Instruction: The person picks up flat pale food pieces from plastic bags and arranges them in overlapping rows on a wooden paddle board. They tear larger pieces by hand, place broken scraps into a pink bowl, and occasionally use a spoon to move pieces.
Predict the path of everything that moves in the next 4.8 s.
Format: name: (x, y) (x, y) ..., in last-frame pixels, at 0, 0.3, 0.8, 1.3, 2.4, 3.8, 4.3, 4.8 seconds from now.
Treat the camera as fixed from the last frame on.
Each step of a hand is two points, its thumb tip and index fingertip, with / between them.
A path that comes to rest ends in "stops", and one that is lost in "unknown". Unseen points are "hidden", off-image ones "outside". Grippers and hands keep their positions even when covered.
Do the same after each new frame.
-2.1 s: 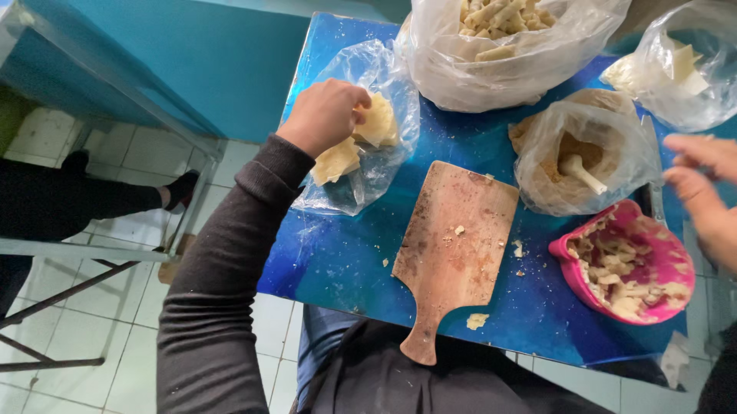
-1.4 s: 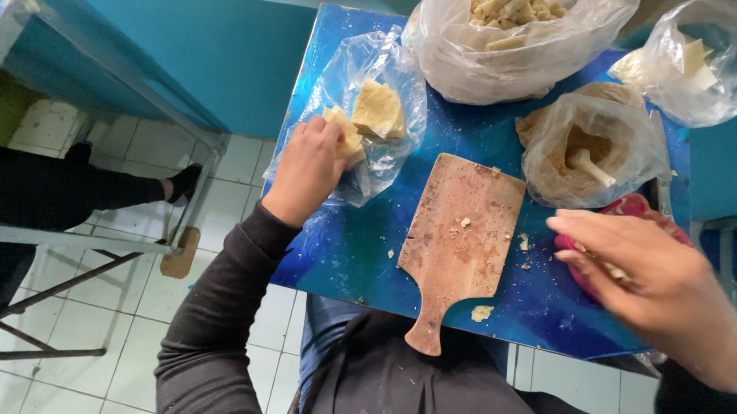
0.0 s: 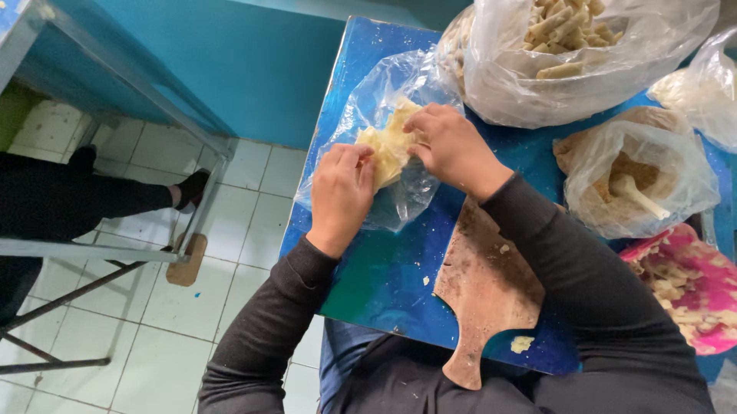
thin stack of pale wedge-shaped wrappers: hidden hidden (407, 121) (429, 131) (481, 278) (474, 228) (479, 238) (448, 199)
left hand: (369, 161)/(368, 149) (387, 167)/(389, 143) (356, 161)/(365, 159) (398, 162)/(418, 155) (476, 256)/(467, 254) (453, 192)/(492, 210) (468, 217)/(492, 211) (428, 195)/(442, 169)
right hand: (409, 145)/(404, 129) (430, 135)/(413, 119) (415, 130)/(415, 127) (446, 132)/(448, 136) (504, 278)/(508, 264) (486, 248)/(490, 235) (504, 239)/(499, 237) (509, 230)/(514, 217)

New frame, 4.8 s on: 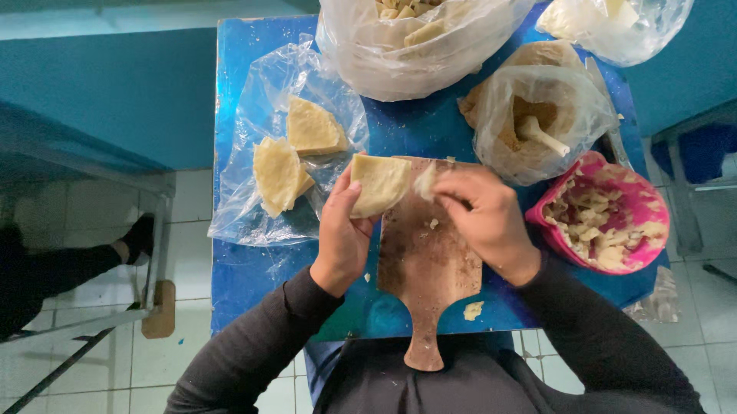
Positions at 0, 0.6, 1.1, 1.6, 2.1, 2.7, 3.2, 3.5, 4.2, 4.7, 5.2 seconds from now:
thin stack of pale wedge-shaped wrappers: (378, 184) (405, 200) (420, 208) (394, 190) (397, 182) (397, 187) (373, 176) (368, 176) (376, 179) (382, 181) (391, 192)
single thin pale wrapper: hidden hidden (436, 183) (444, 210) (427, 231) (427, 231) (427, 231) (421, 256) (423, 239) (435, 222) (434, 219)
left hand: (354, 187)/(365, 156) (374, 191)/(400, 169) (405, 212)/(411, 171) (379, 198)/(376, 157) (383, 195)/(378, 152) (376, 187)/(381, 152) (349, 176)/(354, 143) (342, 176)/(348, 143) (352, 177)/(357, 145) (358, 179)/(364, 146) (360, 175)/(385, 153)
right hand: (442, 199)/(443, 186) (425, 220)/(423, 200) (459, 189)/(453, 185) (469, 196)/(470, 195) (459, 216)/(464, 205) (455, 168)/(458, 161) (463, 158)/(457, 155) (441, 242)/(427, 225) (443, 232)/(448, 230) (453, 219)/(457, 206) (446, 229)/(454, 200)

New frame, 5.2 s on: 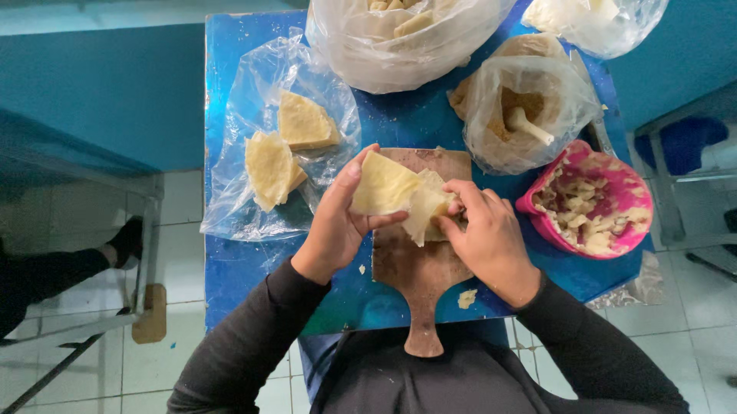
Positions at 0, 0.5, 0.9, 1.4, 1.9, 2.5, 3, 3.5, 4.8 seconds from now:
thin stack of pale wedge-shaped wrappers: (383, 185) (388, 184) (388, 185) (404, 192) (411, 203) (386, 181) (419, 201) (397, 187) (399, 201)
single thin pale wrapper: (427, 210) (426, 219) (419, 220) (422, 228) (422, 228) hidden hidden hidden hidden
single thin pale wrapper: hidden hidden hidden hidden (445, 186) (429, 212) (429, 212) hidden hidden
left hand: (353, 169)/(377, 147) (351, 165)/(375, 145) (357, 171)/(379, 148) (366, 178)/(396, 157) (402, 213)/(405, 167) (370, 188)/(371, 150) (393, 202)/(415, 172) (388, 200)/(387, 156) (404, 212)/(406, 170)
right hand: (439, 221)/(446, 192) (440, 211)/(434, 191) (432, 204)/(434, 194) (426, 218)/(427, 204) (467, 194)/(459, 191) (428, 255)/(426, 240) (427, 232)/(426, 218) (478, 223)/(478, 216) (479, 233)/(480, 224)

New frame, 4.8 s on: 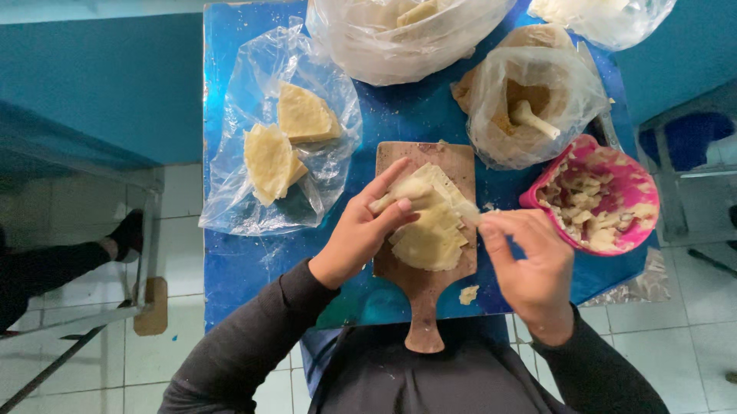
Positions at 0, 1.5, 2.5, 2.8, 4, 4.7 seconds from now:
thin stack of pale wedge-shaped wrappers: (401, 195) hidden (338, 233) stops
left hand: (405, 207)/(408, 164) (379, 222)/(355, 172) (412, 244)/(421, 205) (405, 260)/(397, 208) (407, 259)/(394, 215) (402, 259)/(389, 216)
right hand: (481, 229)/(482, 220) (620, 179)/(588, 167) (600, 202)/(559, 204) (492, 261)/(439, 246) (632, 188)/(599, 173) (584, 193)/(558, 191)

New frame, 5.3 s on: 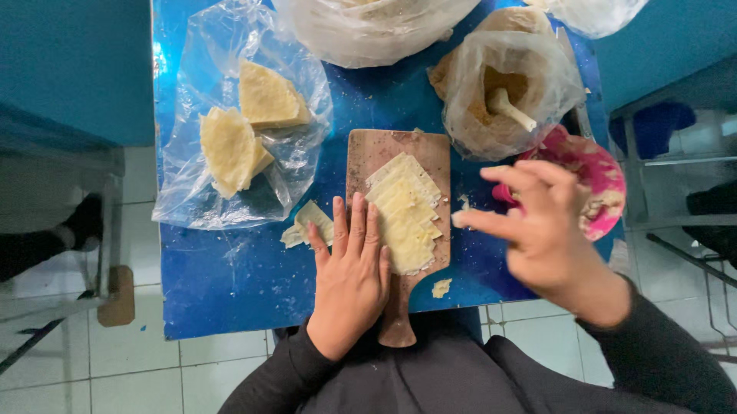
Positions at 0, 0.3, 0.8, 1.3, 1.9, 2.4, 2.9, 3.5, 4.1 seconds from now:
right hand: (520, 235)/(470, 220) (441, 203)/(411, 184) (445, 196)/(406, 178) (435, 200)/(403, 180) (443, 187)/(416, 155) (446, 265)/(420, 245) (451, 253)/(430, 223) (474, 247)/(429, 232) (461, 246)/(430, 214)

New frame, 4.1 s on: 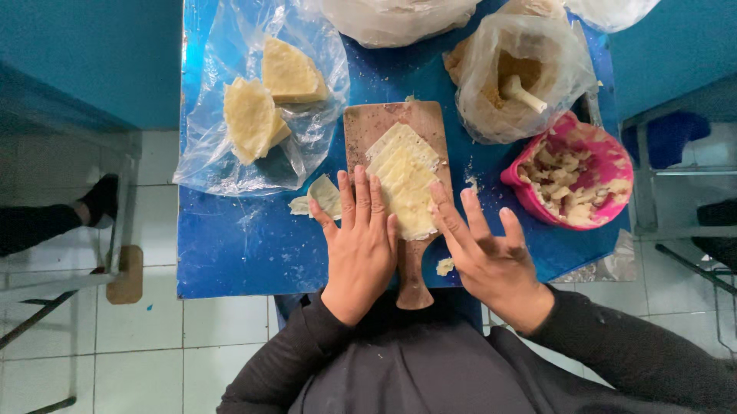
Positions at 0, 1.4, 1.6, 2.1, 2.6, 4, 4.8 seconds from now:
white plastic spoon: (524, 95) (544, 81) (535, 92) (528, 80) (532, 108) (448, 195) (528, 94)
left hand: (392, 217)/(369, 178) (384, 224)/(369, 198) (382, 219)/(371, 206) (382, 217)/(371, 210) (382, 216)/(373, 212) (393, 219)/(386, 198) (407, 218)/(407, 194)
right hand: (467, 231)/(438, 198) (589, 52)/(580, 63) (590, 68)/(578, 76) (555, 62)/(547, 63) (584, 91)/(575, 98) (480, 189)/(472, 185) (458, 205)/(455, 192)

